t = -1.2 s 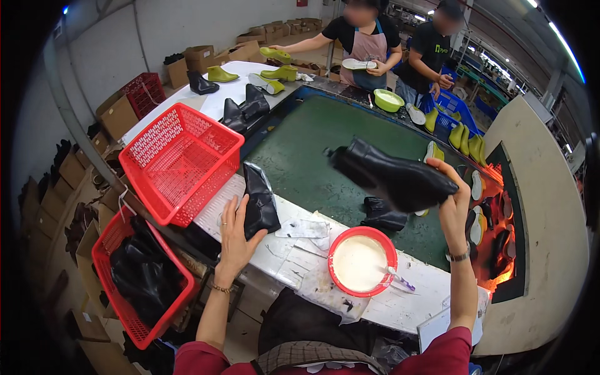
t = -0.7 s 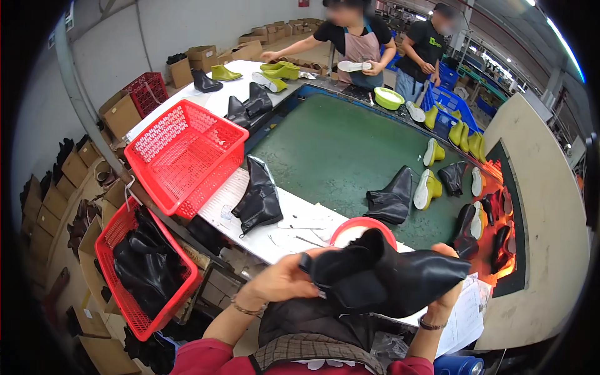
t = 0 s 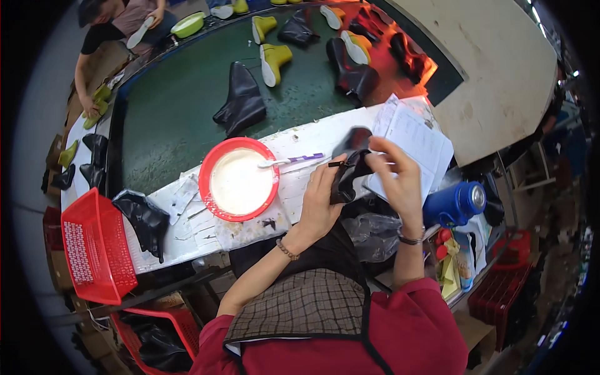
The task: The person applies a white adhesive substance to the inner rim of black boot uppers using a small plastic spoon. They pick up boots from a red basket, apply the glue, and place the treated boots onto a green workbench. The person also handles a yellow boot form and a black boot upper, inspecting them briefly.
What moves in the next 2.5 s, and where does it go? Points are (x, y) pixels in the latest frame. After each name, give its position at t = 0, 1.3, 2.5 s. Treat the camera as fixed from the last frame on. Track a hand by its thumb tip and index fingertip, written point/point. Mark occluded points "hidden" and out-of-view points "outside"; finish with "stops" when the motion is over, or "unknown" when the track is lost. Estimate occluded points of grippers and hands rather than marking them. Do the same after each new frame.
black leather boot upper: (351, 167) (350, 174) (343, 138)
left hand: (351, 192)/(343, 157) (339, 164)/(332, 171) (306, 141)/(312, 139)
right hand: (373, 156)/(373, 142) (355, 161)/(358, 151) (388, 150)/(397, 134)

